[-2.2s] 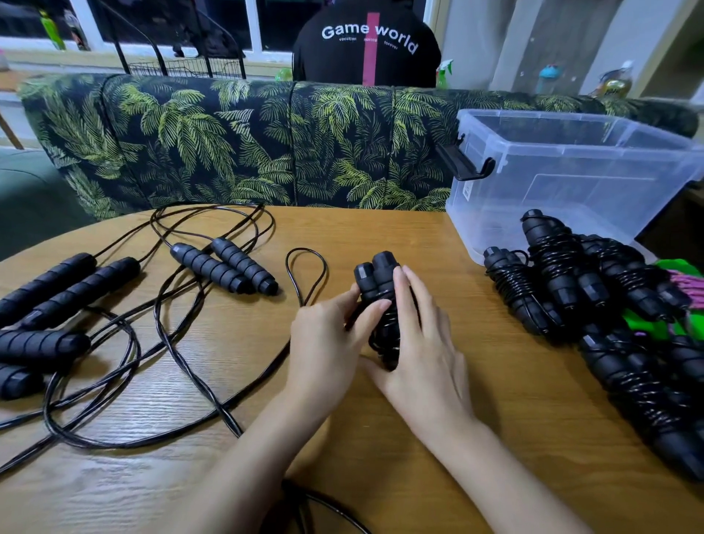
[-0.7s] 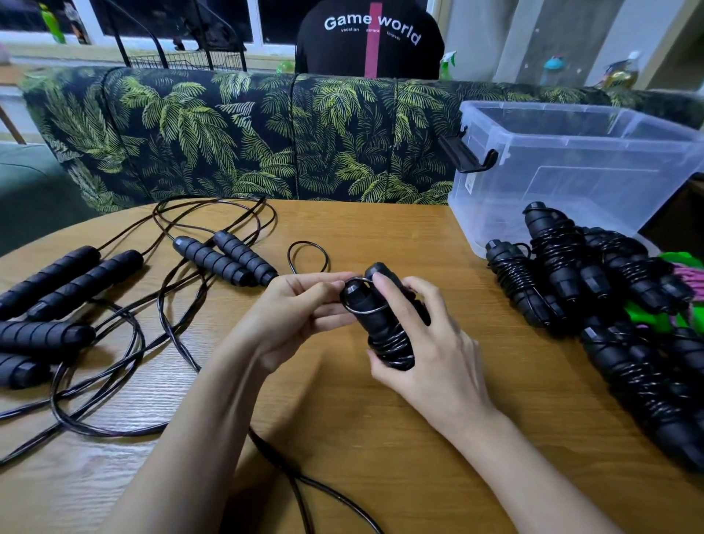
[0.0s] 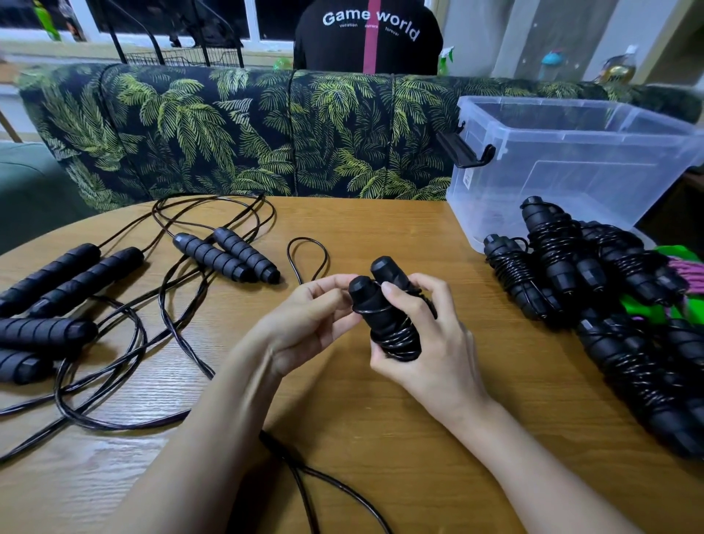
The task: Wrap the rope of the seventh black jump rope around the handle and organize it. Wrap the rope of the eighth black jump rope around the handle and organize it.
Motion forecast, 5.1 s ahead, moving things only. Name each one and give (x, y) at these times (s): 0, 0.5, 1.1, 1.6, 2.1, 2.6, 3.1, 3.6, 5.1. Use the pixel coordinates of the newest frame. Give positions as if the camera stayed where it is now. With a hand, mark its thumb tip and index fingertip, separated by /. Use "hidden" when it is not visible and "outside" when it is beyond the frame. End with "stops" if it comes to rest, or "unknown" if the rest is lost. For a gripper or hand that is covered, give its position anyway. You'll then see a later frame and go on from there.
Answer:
black jump rope with foam handles: (392, 315) (402, 313) (658, 349) (703, 334) outside (692, 335) stops
black jump rope with foam handles: (229, 257) (229, 257) (229, 257) (229, 257) (229, 257) (229, 257) (229, 257) (229, 259) (375, 333)
left hand: (358, 298)/(371, 288) (359, 305)/(370, 282) (542, 378)/(535, 326) (645, 348)/(605, 326) (690, 427)/(630, 325) (617, 371)/(571, 291) (330, 333)/(313, 271) (254, 286)/(245, 241) (364, 375)/(375, 297)
right hand: (375, 342)/(386, 280) (377, 336)/(408, 270) (631, 366)/(677, 285) (686, 342)/outside outside outside (364, 322)/(370, 262) (260, 280)/(261, 234) (471, 319)/(405, 274)

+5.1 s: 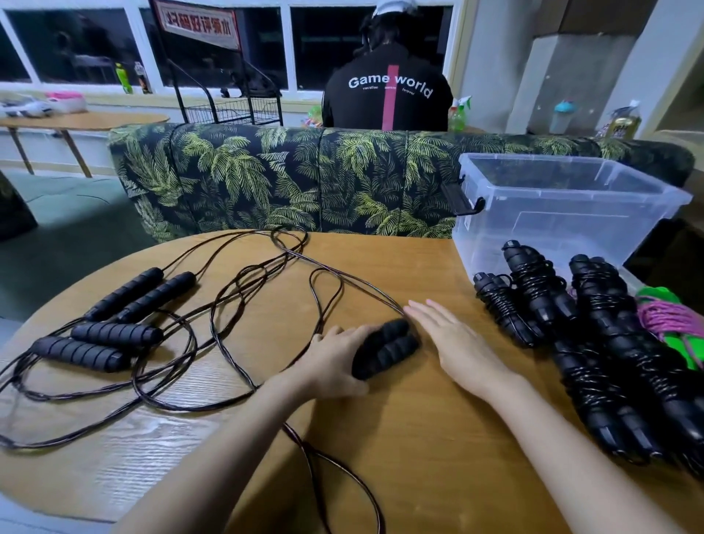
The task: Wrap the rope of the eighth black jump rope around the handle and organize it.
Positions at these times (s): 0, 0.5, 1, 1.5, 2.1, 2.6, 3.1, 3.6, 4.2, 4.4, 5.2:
black jump rope with foam handles: (377, 351) (372, 358) (361, 363) (365, 357) (369, 361) (353, 379) (348, 384) (352, 381) (356, 374) (357, 356) (360, 342)
left hand: (366, 384)/(379, 321) (340, 376)/(376, 334) (268, 403)/(275, 392) (245, 332)/(248, 329) (346, 338)/(353, 322) (316, 359)/(329, 350) (330, 413)/(339, 372) (335, 409)/(335, 378) (346, 397)/(360, 362) (350, 376)/(357, 342) (365, 343)/(363, 339)
right hand: (459, 344)/(404, 303) (419, 374)/(421, 346) (384, 376)/(379, 319) (389, 382)/(387, 355) (391, 384)/(394, 358) (386, 403)/(395, 377) (407, 394)/(408, 379) (422, 380)/(425, 386) (425, 378)/(420, 354) (440, 372)/(448, 365) (341, 384)/(351, 398)

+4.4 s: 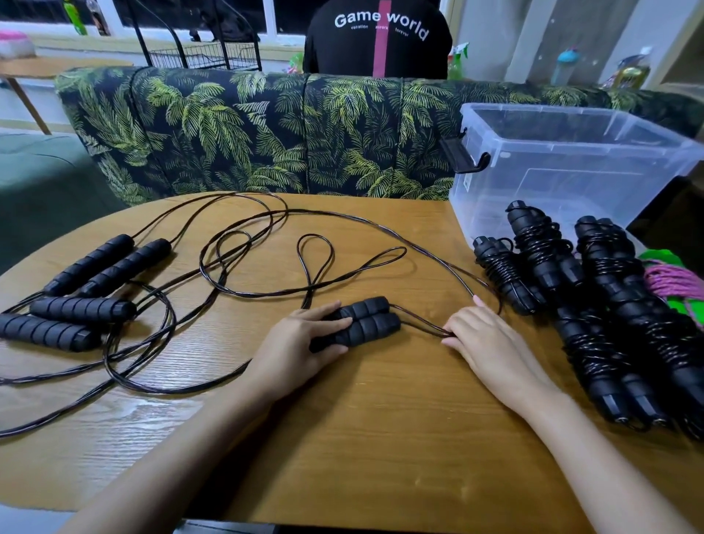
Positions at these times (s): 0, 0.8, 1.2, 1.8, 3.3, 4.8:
black jump rope with foam handles: (351, 327) (354, 313) (351, 312) (344, 316) (336, 331) (379, 348)
left hand: (344, 349)/(351, 313) (360, 314)/(358, 309) (352, 327)/(358, 301) (336, 347)/(350, 313) (352, 368)/(338, 319) (364, 384)/(362, 287)
right hand: (439, 342)/(447, 334) (336, 358)/(346, 372) (356, 371)/(381, 380) (465, 351)/(460, 349) (312, 405)/(323, 420) (381, 265)/(393, 288)

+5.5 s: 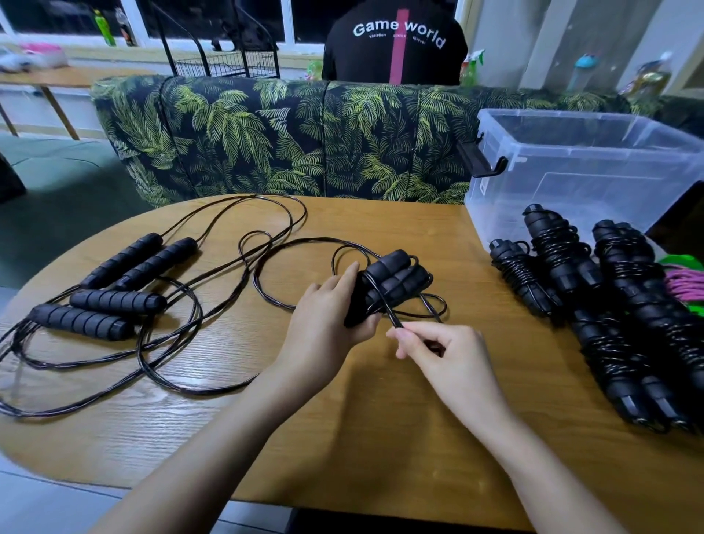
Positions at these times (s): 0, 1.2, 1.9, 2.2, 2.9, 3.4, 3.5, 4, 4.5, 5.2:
black jump rope with foam handles: (380, 288) (348, 272) (357, 294) (348, 287) (376, 320) (360, 287) (361, 286) (353, 268) (359, 272) (340, 240)
left hand: (376, 315)/(354, 260) (359, 296)/(338, 252) (365, 326)/(365, 257) (355, 316)/(352, 250) (379, 351)/(368, 250) (361, 325)/(338, 255) (363, 322)/(341, 257) (377, 297)/(340, 230) (379, 308)/(344, 235) (358, 266)/(326, 218)
right hand: (396, 326)/(391, 351) (442, 351)/(433, 325) (445, 339)/(448, 341) (447, 326)/(448, 333) (403, 241)/(401, 263) (384, 298)/(388, 313) (391, 308)/(408, 326) (390, 350)/(395, 360) (364, 344)/(375, 357) (452, 305)/(464, 315)

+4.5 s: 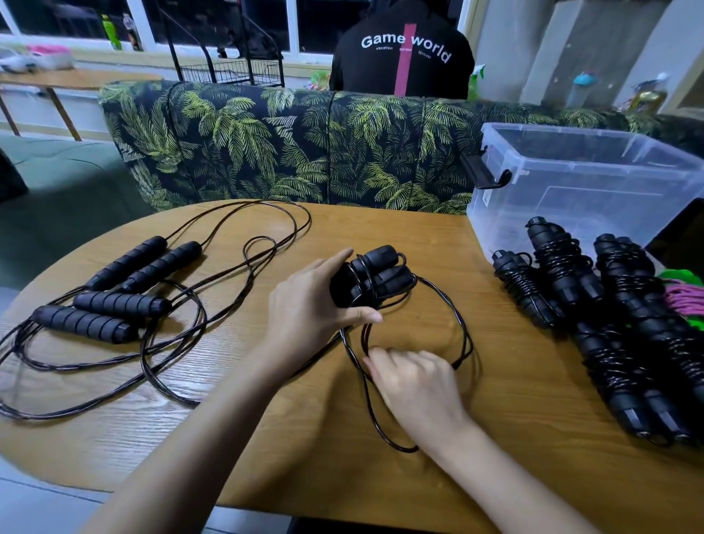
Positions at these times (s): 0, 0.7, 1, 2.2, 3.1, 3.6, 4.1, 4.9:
black jump rope with foam handles: (366, 280) (349, 248) (369, 269) (385, 306) (383, 271) (369, 301) (403, 252) (421, 262)
left hand: (387, 316)/(352, 243) (367, 274)/(335, 226) (384, 298)/(367, 244) (384, 347)/(373, 283) (407, 292)/(385, 252) (384, 295)/(374, 307) (342, 229)/(385, 262) (399, 285)/(398, 266)
right hand: (370, 352)/(380, 365) (458, 314)/(469, 325) (494, 313)/(475, 304) (406, 234)/(415, 265) (386, 323)/(383, 321) (379, 323)/(417, 242) (406, 272)/(420, 224) (437, 268)/(426, 262)

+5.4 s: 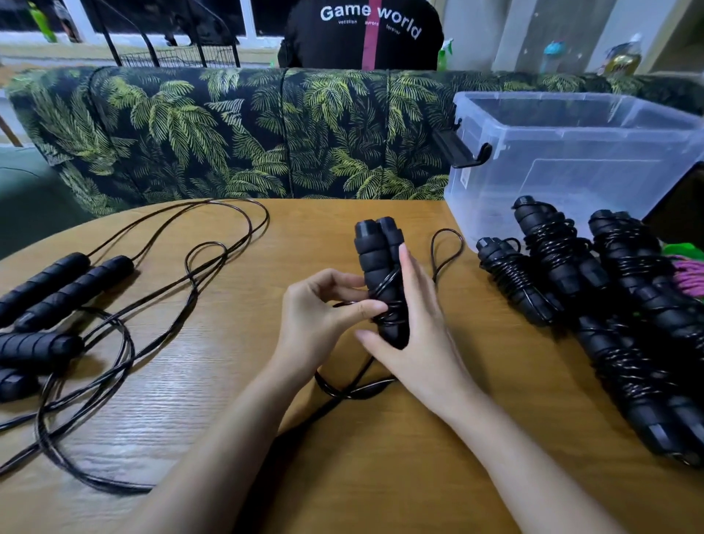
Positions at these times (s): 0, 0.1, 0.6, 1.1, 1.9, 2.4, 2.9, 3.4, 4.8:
black jump rope with foam handles: (384, 282) (383, 284) (401, 278) (392, 290) (385, 291) (383, 296) (383, 299) (384, 292) (380, 292)
left hand: (386, 307)/(365, 287) (389, 310)/(365, 288) (377, 302)/(375, 268) (370, 306)/(354, 251) (373, 303)/(353, 243) (366, 292)/(351, 248) (367, 295)/(349, 247) (382, 304)/(359, 248) (366, 287)/(352, 243)
right hand: (357, 326)/(403, 243) (354, 334)/(403, 242) (376, 314)/(419, 244) (376, 322)/(402, 254) (368, 321)/(402, 249) (367, 325)/(401, 248) (365, 320)/(406, 254) (352, 335)/(407, 252) (369, 323)/(391, 255)

